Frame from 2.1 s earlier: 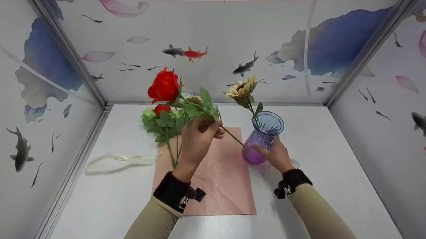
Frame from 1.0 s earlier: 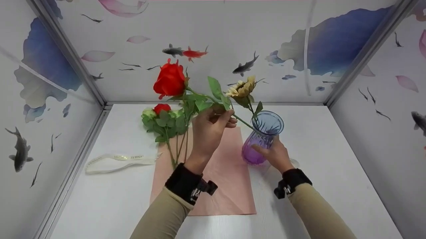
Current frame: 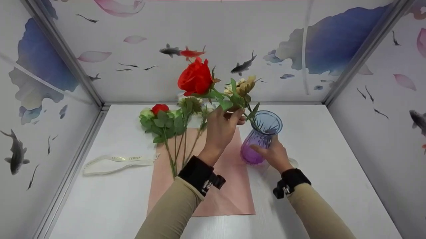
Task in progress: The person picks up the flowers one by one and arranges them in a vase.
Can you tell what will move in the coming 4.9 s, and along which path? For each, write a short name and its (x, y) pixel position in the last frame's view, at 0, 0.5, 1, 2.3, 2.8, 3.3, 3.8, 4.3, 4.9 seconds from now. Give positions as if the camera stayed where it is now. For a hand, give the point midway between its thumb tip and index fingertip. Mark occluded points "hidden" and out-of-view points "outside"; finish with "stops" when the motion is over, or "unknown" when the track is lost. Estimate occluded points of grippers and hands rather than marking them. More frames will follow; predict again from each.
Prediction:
large red rose: (214, 94) (224, 97) (234, 101) (237, 105) (240, 105) (243, 99) (241, 105) stops
left hand: (246, 109) (250, 114) (254, 121) (254, 122) (255, 122) (253, 122) (244, 131) (222, 137) (203, 142)

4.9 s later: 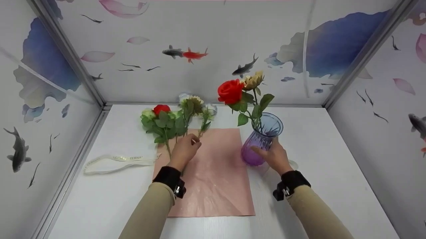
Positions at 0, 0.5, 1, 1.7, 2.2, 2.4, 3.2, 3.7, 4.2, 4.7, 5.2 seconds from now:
pale blue rose: (205, 125) (205, 125) (205, 125) (205, 125) (204, 126) (204, 127) (203, 127) (206, 128) (212, 137) (212, 155) (209, 160)
left hand: (204, 143) (198, 145) (197, 149) (196, 161) (192, 159) (191, 161) (189, 160) (188, 163) (183, 164) (173, 166) (167, 170)

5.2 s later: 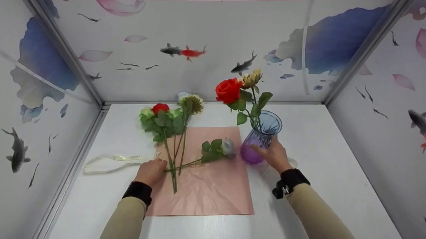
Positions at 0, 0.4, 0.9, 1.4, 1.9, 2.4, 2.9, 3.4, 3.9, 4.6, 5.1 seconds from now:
pale blue rose: (208, 158) (208, 158) (208, 158) (209, 157) (210, 161) (210, 154) (212, 137) (208, 119) (187, 115) (176, 110) (176, 109)
left hand: (167, 168) (172, 167) (190, 164) (197, 163) (196, 165) (196, 161) (200, 150) (202, 137) (191, 135) (199, 129) (209, 126)

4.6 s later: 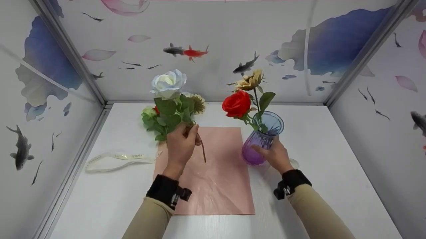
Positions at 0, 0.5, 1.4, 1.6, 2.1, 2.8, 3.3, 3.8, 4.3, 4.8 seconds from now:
pale blue rose: (178, 110) (179, 109) (189, 106) (191, 106) (196, 102) (201, 101) (207, 96) (213, 97) (219, 101) (221, 102)
left hand: (202, 129) (211, 126) (223, 117) (224, 116) (228, 113) (232, 109) (237, 106) (242, 107) (246, 112) (249, 117)

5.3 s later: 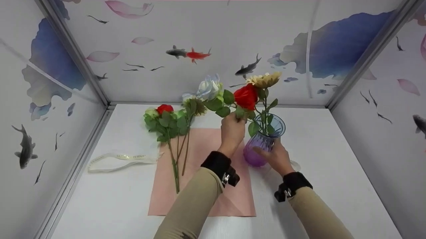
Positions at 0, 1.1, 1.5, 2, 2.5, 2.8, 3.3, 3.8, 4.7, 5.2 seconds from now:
pale blue rose: (224, 102) (233, 102) (232, 102) (232, 94) (236, 97) (230, 99) (227, 96) (224, 100) stops
left hand: (248, 119) (253, 120) (252, 120) (250, 114) (253, 117) (252, 116) (251, 114) (241, 116) (204, 137) (190, 144)

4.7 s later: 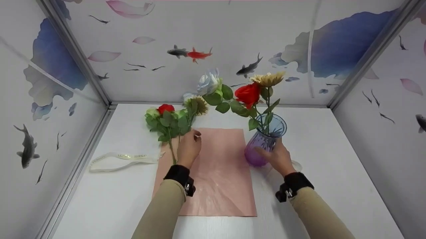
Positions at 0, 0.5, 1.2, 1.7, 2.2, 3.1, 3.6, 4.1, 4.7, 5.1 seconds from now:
light green rose: (180, 131) (180, 131) (180, 131) (180, 132) (180, 131) (178, 129) (176, 130) (175, 134) (173, 137) (177, 146)
small red rose: (168, 122) (168, 122) (168, 122) (168, 122) (168, 122) (170, 122) (173, 122) (174, 123) (175, 126) (175, 130)
left hand: (204, 136) (191, 144) (186, 159) (183, 155) (182, 161) (177, 156) (169, 156) (161, 159) (151, 162) (153, 163)

